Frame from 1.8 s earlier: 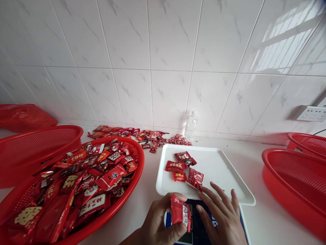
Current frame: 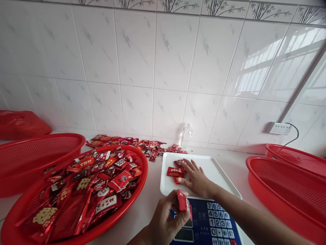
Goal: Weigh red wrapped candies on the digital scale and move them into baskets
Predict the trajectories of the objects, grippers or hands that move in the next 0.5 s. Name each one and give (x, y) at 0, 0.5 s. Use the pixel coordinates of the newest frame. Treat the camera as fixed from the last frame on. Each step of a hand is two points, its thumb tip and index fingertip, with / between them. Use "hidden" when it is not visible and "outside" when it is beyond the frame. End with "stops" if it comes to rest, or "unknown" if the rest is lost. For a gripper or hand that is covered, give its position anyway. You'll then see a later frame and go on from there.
left hand: (188, 212)/(188, 198) (190, 220)/(189, 200)
right hand: (178, 180)/(179, 162) (174, 178)/(173, 169)

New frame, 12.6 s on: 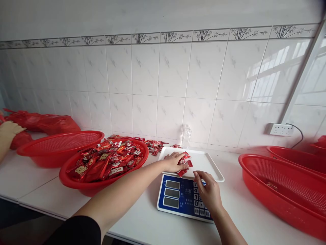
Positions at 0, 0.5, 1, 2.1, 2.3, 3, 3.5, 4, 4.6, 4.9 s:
handful of red wrapped candies: (183, 163) (187, 161) (179, 161) (179, 162) (179, 159) (177, 161) (178, 162) (173, 161) (183, 161) (181, 160)
left hand: (191, 167)/(187, 154) (196, 164)/(192, 156) (165, 151)/(168, 149) (161, 160)/(165, 158) stops
right hand: (196, 175)/(194, 177) (196, 174)/(193, 177) (195, 174)/(193, 177) (191, 168)/(191, 163) (193, 165)/(192, 164) (189, 161)/(187, 160) (178, 152)/(181, 153) (167, 164)/(165, 159) (200, 170)/(191, 160) (196, 163)/(189, 159)

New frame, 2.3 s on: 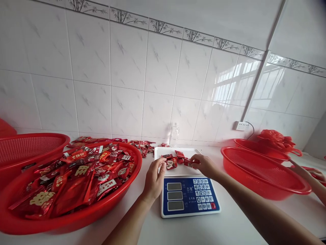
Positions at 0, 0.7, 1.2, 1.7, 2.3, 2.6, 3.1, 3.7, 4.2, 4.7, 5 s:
handful of red wrapped candies: (180, 160) (178, 163) (177, 163) (175, 163) (183, 161) (181, 160) (177, 160) (180, 157) (182, 155) (185, 155) (187, 155)
right hand: (193, 164)/(190, 163) (187, 161)/(185, 159) (174, 153)/(176, 154) (166, 168)/(162, 162) (199, 167)/(188, 159) (193, 161)/(185, 159) (169, 160)/(168, 154) (183, 163)/(180, 154) (167, 155)/(165, 150) (173, 166)/(170, 163) (162, 158)/(161, 151)

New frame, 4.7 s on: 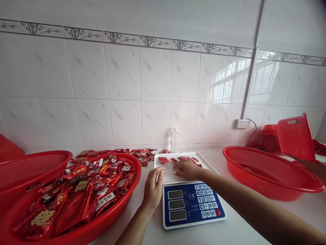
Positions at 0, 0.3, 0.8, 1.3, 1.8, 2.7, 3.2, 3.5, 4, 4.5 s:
handful of red wrapped candies: (183, 161) (185, 161) (182, 162) (181, 165) (176, 167) (178, 168) (183, 168) (179, 169) (172, 169) (170, 167)
right hand: (173, 173)/(170, 170) (161, 165)/(160, 158) (172, 168)/(171, 172) (186, 160)/(185, 158) (177, 170)/(174, 164) (168, 163)/(170, 164) (187, 159)/(186, 158) (178, 159)/(178, 159) (169, 175)/(169, 163) (175, 171)/(170, 164)

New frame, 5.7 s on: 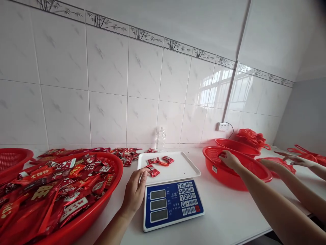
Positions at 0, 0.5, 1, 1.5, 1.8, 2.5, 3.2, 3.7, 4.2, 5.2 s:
pair of red wrapped candies: (166, 161) (166, 161) (165, 162) (173, 162) (194, 152) hidden hidden hidden hidden hidden
pair of red candy packets: (152, 167) (152, 167) (152, 167) (152, 167) (152, 167) (152, 167) (154, 172) (195, 153) hidden hidden
left hand: (146, 173)/(150, 171) (145, 174)/(150, 172) (145, 175)/(150, 173) (144, 175)/(150, 174) (145, 175)/(150, 175) (143, 176)/(148, 173) (144, 176)/(150, 173) (144, 176)/(149, 176) (142, 175)/(146, 173) (145, 176)/(143, 166)

